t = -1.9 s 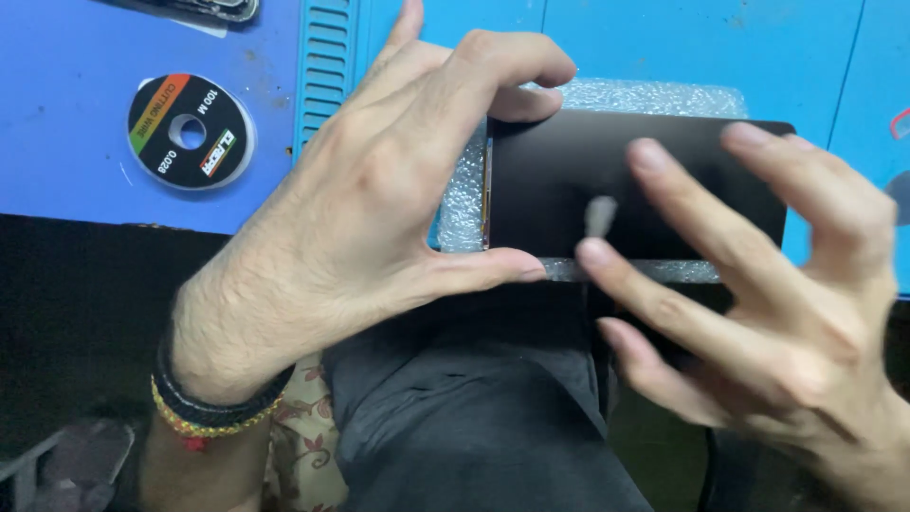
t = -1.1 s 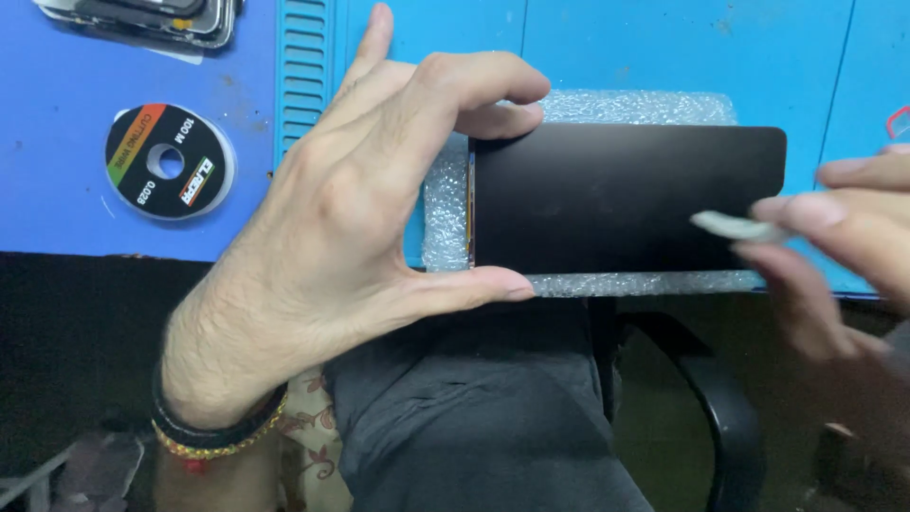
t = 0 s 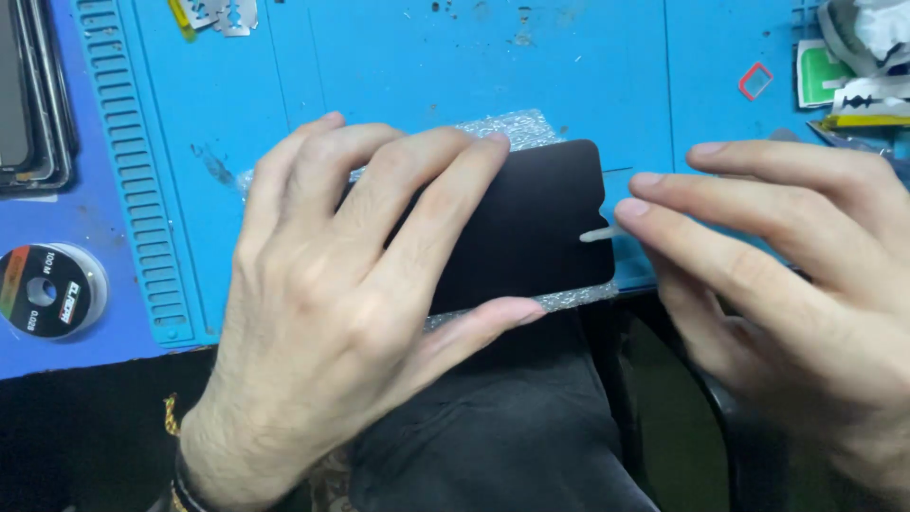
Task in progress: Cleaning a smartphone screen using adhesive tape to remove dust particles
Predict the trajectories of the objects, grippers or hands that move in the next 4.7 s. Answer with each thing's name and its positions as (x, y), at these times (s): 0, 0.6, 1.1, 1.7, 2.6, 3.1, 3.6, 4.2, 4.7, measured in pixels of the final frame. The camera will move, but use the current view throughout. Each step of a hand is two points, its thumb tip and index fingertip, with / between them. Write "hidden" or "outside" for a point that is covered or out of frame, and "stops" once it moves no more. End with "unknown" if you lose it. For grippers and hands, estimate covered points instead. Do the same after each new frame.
small translucent wad of adhesive tape: (609, 233) (612, 249) (622, 261) (621, 252) (698, 262) (609, 236) (618, 261) (625, 256) (631, 254)
left hand: (557, 300)/(489, 144) (532, 294)/(504, 124) (543, 294)/(497, 124) (540, 305)/(492, 115) (556, 310)/(478, 122) (545, 314)/(472, 126) (546, 313)/(466, 131) (553, 321)/(475, 122) (548, 319)/(472, 123)
right hand: (658, 228)/(620, 209) (642, 289)/(609, 229) (613, 330)/(610, 270) (632, 298)/(622, 242) (725, 254)/(711, 229) (604, 280)/(580, 215) (633, 304)/(609, 255) (634, 305)/(614, 255) (625, 300)/(611, 263)

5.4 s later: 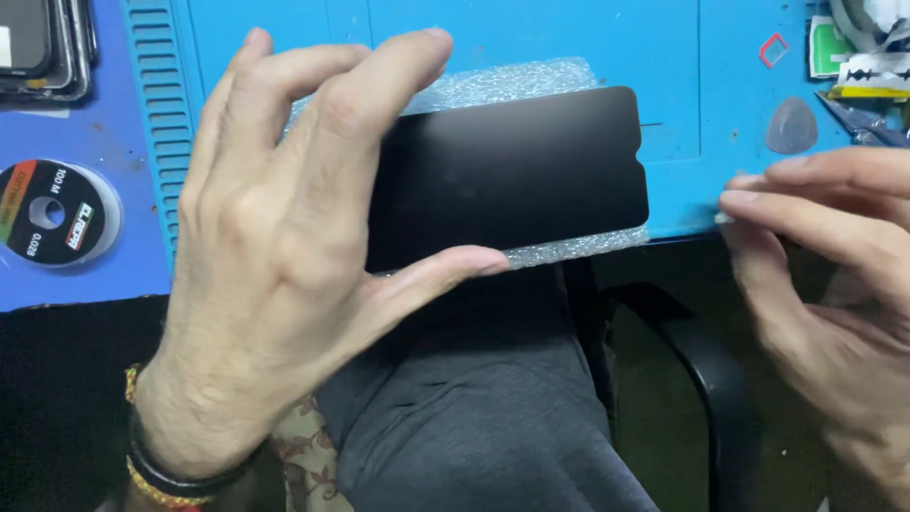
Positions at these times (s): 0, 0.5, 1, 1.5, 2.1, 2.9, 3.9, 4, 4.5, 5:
black smartphone screen panel: (489, 181) (468, 180) (479, 172) (485, 172) (492, 172) (460, 189) (451, 195) (453, 192) (457, 192) (468, 183)
small translucent wad of adhesive tape: (731, 215) (654, 206) (659, 214) (651, 226) (727, 225) (602, 178) (578, 170) (575, 159) (558, 148) (575, 156)
left hand: (530, 253)/(426, 45) (511, 266)/(417, 52) (518, 259)/(415, 48) (515, 265)/(418, 57) (514, 265)/(417, 62) (505, 275)/(411, 63) (506, 291)/(402, 59) (505, 284)/(400, 60) (504, 282)/(402, 62) (501, 266)/(414, 59)
right hand: (738, 213)/(735, 193) (678, 238)/(630, 215) (665, 266)/(630, 220) (659, 274)/(632, 222) (737, 236)/(747, 216) (613, 241)/(653, 152) (543, 384)/(682, 128) (507, 368)/(624, 126) (554, 336)/(657, 97) (605, 139)/(570, 141)

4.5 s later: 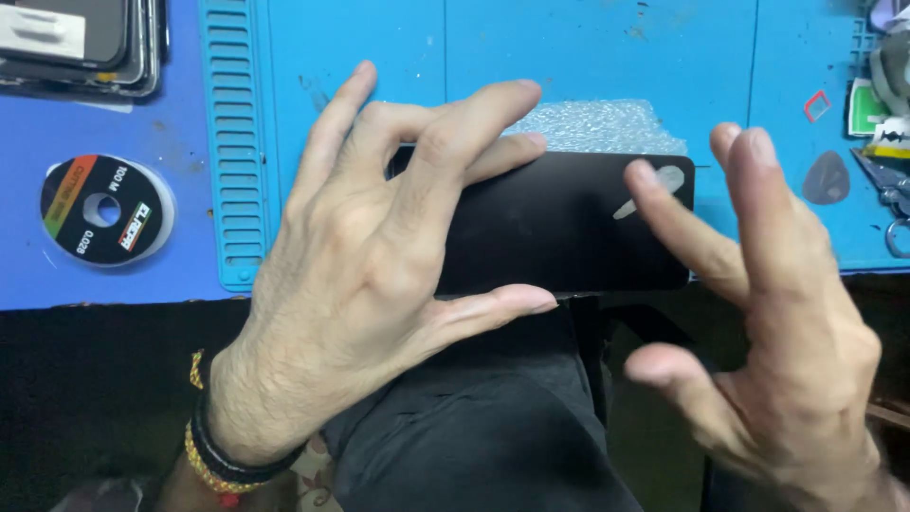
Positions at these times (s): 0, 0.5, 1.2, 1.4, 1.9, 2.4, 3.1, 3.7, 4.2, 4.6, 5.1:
black smartphone screen panel: (539, 222) (555, 215) (582, 208) (582, 206) (556, 217) (557, 220) (556, 215) (552, 210) (518, 218) (517, 222) (505, 227)
small translucent wad of adhesive tape: (650, 191) (642, 192) (681, 196) (699, 181) (696, 144) (683, 136) (682, 140) (666, 171) (627, 178) (620, 195) (532, 221)
left hand: (564, 309)/(516, 97) (573, 296)/(523, 95) (650, 271)/(582, 130) (658, 274)/(589, 125) (608, 302)/(584, 139) (598, 305)/(585, 135) (598, 304)/(583, 129) (578, 292)/(529, 79) (561, 298)/(509, 75) (543, 329)/(486, 75) (520, 322)/(437, 86)
right hand: (628, 369)/(761, 154) (674, 179)/(640, 178) (694, 228)/(684, 190) (635, 331)/(683, 176) (615, 273)/(668, 115) (629, 227)/(656, 124) (633, 220)/(649, 129) (683, 191)/(682, 146) (672, 176)/(635, 155) (646, 195)/(642, 161) (590, 209)/(536, 204)

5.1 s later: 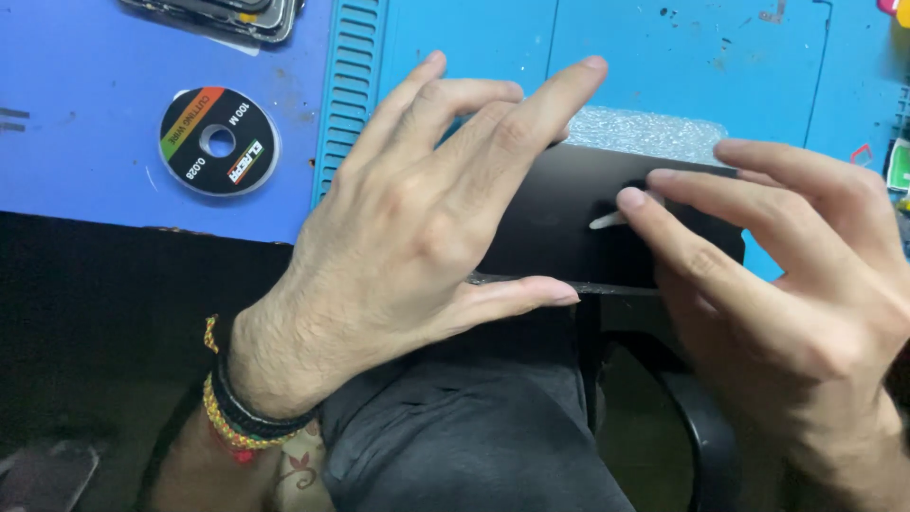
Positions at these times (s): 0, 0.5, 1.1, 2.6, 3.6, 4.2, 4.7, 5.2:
black smartphone screen panel: (596, 218) (591, 217) (598, 215) (616, 213) (639, 197) (618, 212) (597, 212) (582, 217)
small translucent wad of adhesive tape: (620, 216) (611, 210) (613, 221) (613, 191) (628, 191) (622, 205) (612, 261) (591, 238)
left hand: (576, 315)/(584, 77) (576, 321)/(583, 75) (574, 318)/(580, 76) (577, 320)/(544, 48) (608, 290)/(545, 61) (596, 323)/(546, 57) (580, 331)/(536, 55) (582, 298)/(542, 50)
right hand: (681, 211)/(626, 201) (632, 271)/(627, 210) (629, 308)/(607, 225) (603, 267)/(618, 181) (600, 299)/(598, 173) (589, 301)/(597, 200) (642, 279)/(634, 248) (627, 308)/(618, 249)

